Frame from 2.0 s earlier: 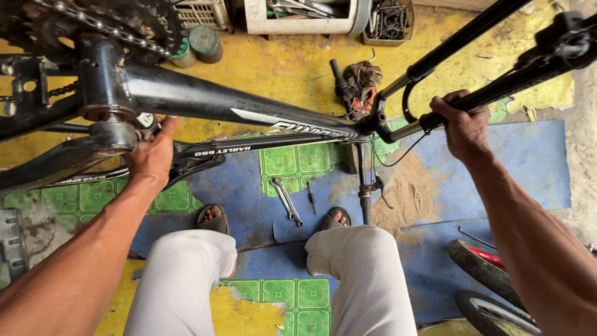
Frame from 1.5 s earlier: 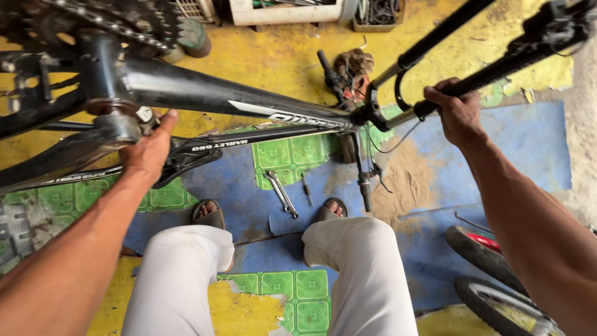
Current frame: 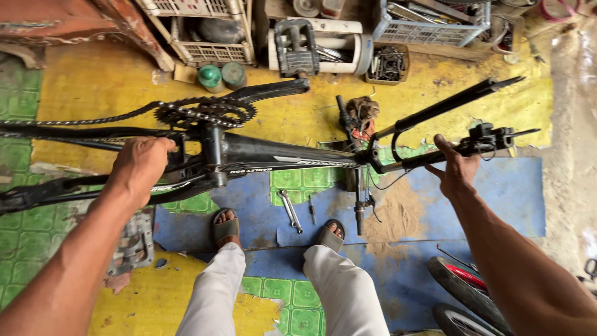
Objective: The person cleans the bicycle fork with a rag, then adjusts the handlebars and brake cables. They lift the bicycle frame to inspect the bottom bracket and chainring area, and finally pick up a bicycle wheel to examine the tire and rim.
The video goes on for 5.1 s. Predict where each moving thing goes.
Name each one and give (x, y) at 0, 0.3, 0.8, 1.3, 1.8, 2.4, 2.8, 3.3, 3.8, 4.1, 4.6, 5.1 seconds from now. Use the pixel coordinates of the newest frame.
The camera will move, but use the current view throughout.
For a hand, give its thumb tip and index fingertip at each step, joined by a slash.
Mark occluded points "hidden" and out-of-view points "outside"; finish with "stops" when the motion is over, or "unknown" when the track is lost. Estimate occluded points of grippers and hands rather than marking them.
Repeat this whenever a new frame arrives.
black bicycle frame: (275, 155) (278, 156) (277, 156) (271, 159) (274, 155) (264, 161) (259, 165) (260, 164) (262, 161) (264, 162) (264, 162) (306, 167)
left hand: (171, 139)/(171, 145) (181, 130)/(184, 140) (176, 132)/(179, 136) (170, 121)/(173, 124) (187, 109)/(185, 112) (182, 116)/(184, 119) (183, 124)/(184, 131) (183, 121)/(164, 132) (163, 130)/(132, 127) (234, 160)/(217, 142) (367, 197)/(361, 144) (405, 196)/(400, 170)
right hand: (437, 136)/(458, 135) (438, 137)/(474, 135) (441, 139)/(464, 136) (435, 158)/(448, 154) (434, 165)/(453, 163) (423, 175)/(461, 171) (418, 175)/(460, 174) (407, 179)/(456, 170) (407, 191)/(431, 175) (404, 205)/(434, 184) (369, 232)/(398, 223) (355, 203)/(379, 202)

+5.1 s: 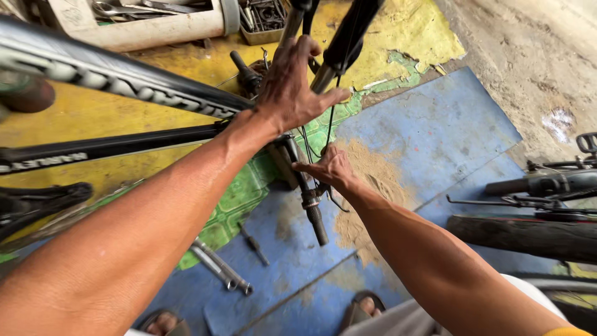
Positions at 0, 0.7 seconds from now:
black bicycle frame: (112, 75) (144, 82)
left hand: (350, 94)/(322, 55) (363, 51)/(337, 43)
right hand: (285, 167)/(321, 158) (296, 138)/(296, 160)

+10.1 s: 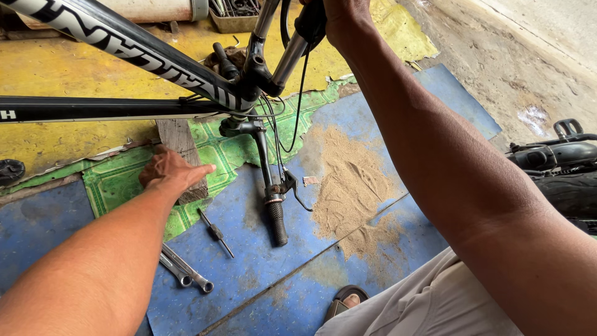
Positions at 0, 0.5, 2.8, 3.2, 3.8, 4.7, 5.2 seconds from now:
black bicycle frame: hidden (90, 19) (83, 16) outside outside stops
wooden block: (181, 157) (174, 139) hidden hidden hidden hidden hidden
left hand: (219, 167)/(161, 148) (241, 129)/(216, 115) outside outside outside unknown

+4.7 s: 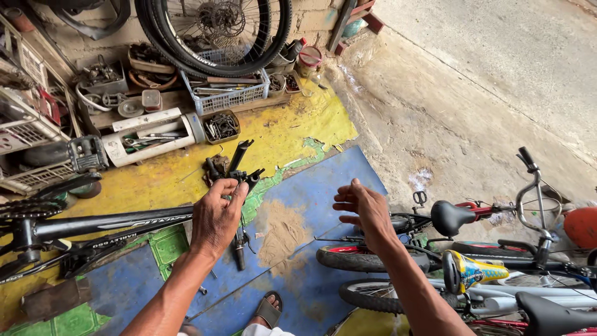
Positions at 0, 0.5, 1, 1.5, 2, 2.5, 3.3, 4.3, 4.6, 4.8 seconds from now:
left hand: (245, 185)/(236, 185) (264, 180)/(252, 176) (277, 155)/(252, 142) (288, 136)/(259, 128) (294, 126)/(271, 116) (280, 139)/(269, 129) (264, 137)/(253, 151) (328, 7)/(307, 11) outside/(334, 1) outside
right hand: (355, 181)/(340, 193) (309, 176)/(304, 185) (312, 161)/(307, 168) (305, 134)/(301, 139) (300, 130)/(297, 138) (296, 138)/(295, 146) (270, 168)/(272, 153) (329, 30)/(326, 22) (357, 17)/(355, 13) (364, 11)/(362, 10)

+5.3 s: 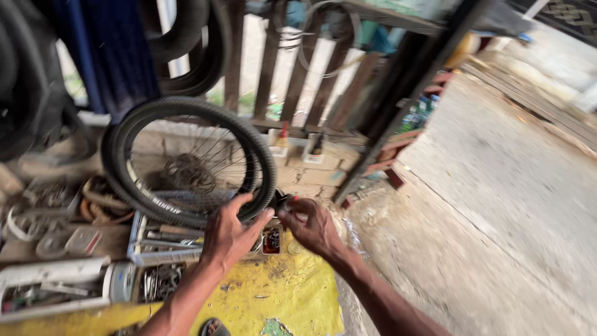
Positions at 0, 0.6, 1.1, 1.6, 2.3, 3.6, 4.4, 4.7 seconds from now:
left hand: (271, 213)/(249, 197) (222, 163)/(200, 161) (218, 155)/(194, 159) (217, 163)/(196, 167) (217, 169)/(199, 174) (195, 116)/(172, 116) (187, 126)/(172, 131) (184, 125)/(170, 130)
right hand: (280, 213)/(289, 203) (223, 131)/(230, 120) (213, 129)/(220, 113) (215, 129)/(219, 117) (219, 132)/(218, 119) (217, 125)/(216, 113) (221, 133)/(220, 121) (227, 141)/(221, 129)

